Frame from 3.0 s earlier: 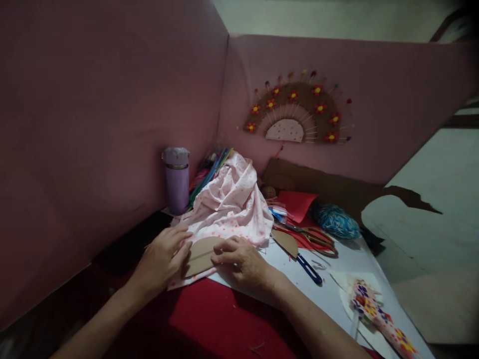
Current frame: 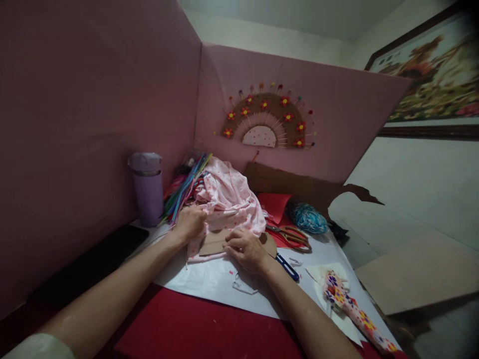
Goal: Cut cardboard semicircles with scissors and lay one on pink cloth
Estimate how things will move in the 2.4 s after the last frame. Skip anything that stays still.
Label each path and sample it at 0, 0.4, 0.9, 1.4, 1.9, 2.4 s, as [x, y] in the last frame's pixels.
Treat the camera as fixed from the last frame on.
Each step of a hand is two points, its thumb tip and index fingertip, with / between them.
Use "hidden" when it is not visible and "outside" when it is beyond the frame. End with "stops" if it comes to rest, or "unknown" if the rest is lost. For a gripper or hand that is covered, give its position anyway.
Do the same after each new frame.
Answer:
right hand: [225, 248]/[225, 252] [225, 248]/[224, 252] [225, 249]/[224, 253] [225, 247]/[223, 245] [222, 251]/[221, 239] [218, 251]/[215, 239]

